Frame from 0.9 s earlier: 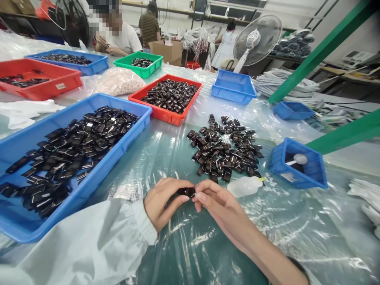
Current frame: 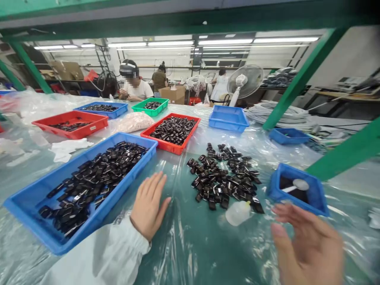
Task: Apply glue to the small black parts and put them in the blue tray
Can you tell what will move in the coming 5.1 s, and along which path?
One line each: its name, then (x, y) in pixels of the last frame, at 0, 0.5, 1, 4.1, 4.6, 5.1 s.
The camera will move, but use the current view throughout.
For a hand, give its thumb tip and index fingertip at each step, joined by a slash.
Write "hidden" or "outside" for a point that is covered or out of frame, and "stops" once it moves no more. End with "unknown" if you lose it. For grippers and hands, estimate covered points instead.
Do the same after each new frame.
translucent glue bottle with yellow nozzle: (238, 213) (244, 214) (234, 222) hidden hidden (242, 250)
small glossy black part: hidden hidden (185, 205) (190, 238) (192, 241) (194, 231)
left hand: (165, 192)/(167, 174) (207, 198)/(205, 192) (194, 208)/(190, 210) (203, 250)/(203, 233) (202, 247)/(202, 242) (193, 234)/(201, 223)
right hand: (267, 221)/(281, 207) (236, 215)/(234, 204) (231, 225)/(228, 212) unknown

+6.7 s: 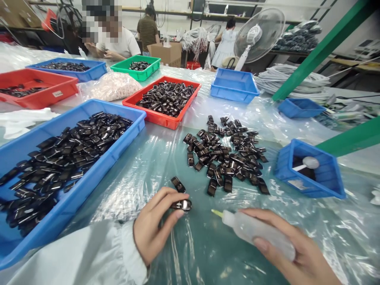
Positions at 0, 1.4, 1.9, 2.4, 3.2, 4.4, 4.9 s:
translucent glue bottle with yellow nozzle: hidden (257, 208) (257, 208) (257, 208) (255, 206) (235, 231) (235, 233)
small glossy black part: (182, 205) (185, 209) (187, 214) (191, 226) hidden hidden hidden
small glossy black part: (178, 184) (178, 184) (178, 184) (178, 184) (179, 194) (177, 206) (180, 214)
left hand: (179, 207)/(189, 197) (182, 212)/(192, 202) (183, 216)/(194, 206) (187, 229)/(196, 214) (177, 193)/(184, 194) (185, 213)/(189, 204) (190, 222)/(193, 211)

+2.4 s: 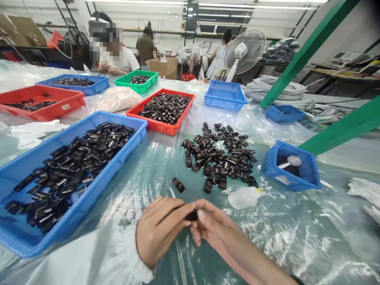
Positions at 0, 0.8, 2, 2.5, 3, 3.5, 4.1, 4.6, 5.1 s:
translucent glue bottle with yellow nozzle: (245, 197) (245, 199) (229, 221) (228, 222) (227, 225) (228, 226) stops
small glossy black part: (179, 184) (179, 192) (179, 202) (182, 208) (185, 215) (185, 217) (185, 218) (185, 217) (184, 223)
left hand: (188, 217)/(195, 204) (178, 192)/(184, 193) (186, 207)/(189, 200) (190, 214)/(192, 205) (194, 223)/(196, 211) (193, 224)/(195, 213) (193, 226)/(195, 213) (190, 222)/(195, 212) (185, 219)/(196, 218)
right hand: (197, 208)/(190, 217) (234, 198)/(234, 191) (217, 226)/(214, 208) (217, 230)/(214, 210) (218, 236)/(212, 212) (218, 239)/(213, 212) (218, 239)/(214, 214) (217, 240)/(215, 215) (218, 243)/(213, 215)

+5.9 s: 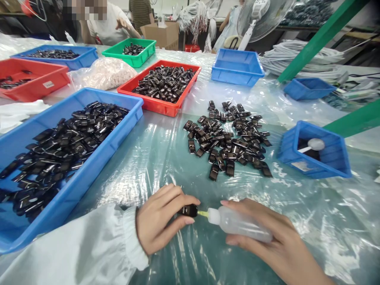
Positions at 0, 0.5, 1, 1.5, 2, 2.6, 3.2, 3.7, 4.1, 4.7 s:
translucent glue bottle with yellow nozzle: (240, 224) (241, 225) (241, 224) (241, 217) (258, 182) stops
small glossy black part: (188, 210) (189, 214) (189, 215) (185, 204) (165, 173) (177, 187) (178, 197) (182, 213) (152, 191) (142, 140)
left hand: (192, 216)/(199, 203) (193, 220)/(201, 205) (194, 222)/(201, 208) (188, 209)/(195, 198) (163, 174)/(173, 175) (174, 192)/(183, 182) (179, 201)/(188, 189) (183, 215)/(192, 202) (144, 196)/(154, 165) (162, 156)/(168, 144)
right hand: (225, 232)/(221, 206) (228, 234)/(221, 208) (227, 235)/(220, 208) (229, 222)/(223, 198) (249, 187)/(254, 175) (182, 192)/(174, 192) (193, 198)/(192, 203) (188, 205)/(184, 186) (215, 224)/(210, 203) (245, 184)/(249, 168)

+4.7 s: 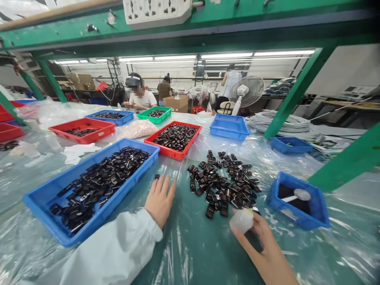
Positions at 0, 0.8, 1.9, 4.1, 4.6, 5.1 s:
translucent glue bottle with yellow nozzle: (242, 221) (239, 221) (240, 222) (228, 241) (229, 244) (230, 245)
small glossy black part: (192, 185) (192, 185) (186, 213) (188, 232) stops
left hand: (169, 191)/(175, 182) (169, 190)/(180, 182) (187, 214)/(191, 217) (198, 242)/(196, 231) (199, 243)/(196, 233) (199, 243)/(197, 229)
right hand: (235, 223)/(240, 210) (233, 226)/(234, 214) (234, 226)/(234, 215) (228, 244)/(221, 235) (228, 239)/(221, 238) (226, 240)/(221, 238)

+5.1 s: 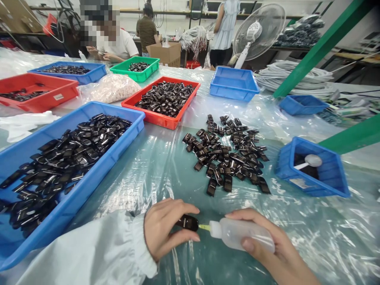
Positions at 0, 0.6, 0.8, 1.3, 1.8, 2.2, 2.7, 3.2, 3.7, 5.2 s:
translucent glue bottle with yellow nozzle: (242, 235) (244, 229) (245, 230) (245, 230) (247, 232) (248, 205) (246, 200) stops
small glossy black part: (188, 222) (193, 212) (192, 213) (193, 214) (194, 217) (179, 191) (180, 193) (183, 198) (194, 220) hidden
left hand: (202, 238)/(198, 214) (189, 213)/(200, 202) (190, 215)/(199, 203) (190, 216)/(200, 206) (189, 217)/(200, 208) (176, 194)/(185, 186) (178, 194)/(186, 187) (181, 201)/(190, 192) (191, 222)/(200, 211) (120, 154)/(112, 132)
right hand: (237, 229)/(226, 220) (239, 226)/(230, 214) (238, 227)/(229, 215) (238, 225)/(231, 216) (239, 226)/(231, 218) (246, 210)/(240, 188) (231, 236)/(222, 234) (206, 218)/(195, 219) (207, 218)/(205, 221) (263, 208)/(275, 188)

